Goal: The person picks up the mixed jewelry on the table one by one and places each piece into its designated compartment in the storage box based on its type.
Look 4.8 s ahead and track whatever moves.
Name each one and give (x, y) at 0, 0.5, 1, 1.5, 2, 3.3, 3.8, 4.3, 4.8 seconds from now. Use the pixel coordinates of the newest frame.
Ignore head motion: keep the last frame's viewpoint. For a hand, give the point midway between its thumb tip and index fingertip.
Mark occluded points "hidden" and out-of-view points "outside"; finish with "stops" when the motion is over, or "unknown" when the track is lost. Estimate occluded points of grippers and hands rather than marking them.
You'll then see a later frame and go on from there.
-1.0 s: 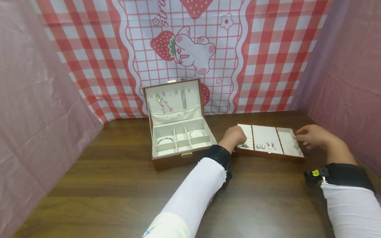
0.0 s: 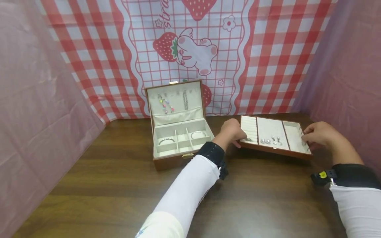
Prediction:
cream-lined jewelry tray: (274, 137) (274, 126) (254, 122) (222, 123) (196, 125) (184, 133) stops
left hand: (244, 135) (243, 123) (222, 121) (193, 125) (170, 130) (161, 141) (160, 142) stops
right hand: (305, 138) (307, 127) (287, 121) (253, 120) (228, 118) (211, 122) (210, 124) (215, 125) (215, 126)

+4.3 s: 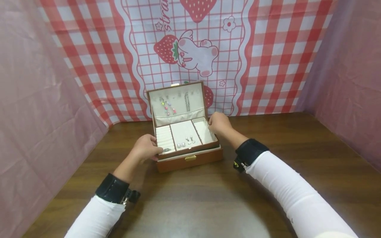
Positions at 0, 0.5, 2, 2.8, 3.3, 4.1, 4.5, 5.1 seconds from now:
brown jewelry box with hinged lid: (183, 129) (183, 129) (183, 129) (183, 129) (183, 128) (184, 132) (187, 140) (188, 143)
left hand: (163, 145) (164, 146) (163, 148) (156, 116) (153, 96) (153, 107) (159, 129) (164, 151)
right hand: (217, 126) (217, 127) (218, 130) (210, 115) (207, 95) (216, 99) (218, 119) (221, 139)

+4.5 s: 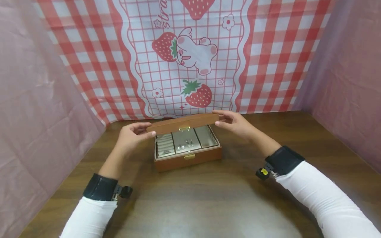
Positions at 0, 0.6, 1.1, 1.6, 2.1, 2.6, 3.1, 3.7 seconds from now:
left hand: (157, 128) (163, 150) (165, 150) (188, 148) (188, 150) (188, 153) (186, 144) (154, 132)
right hand: (217, 117) (220, 138) (217, 140) (193, 145) (194, 146) (194, 147) (196, 143) (220, 125)

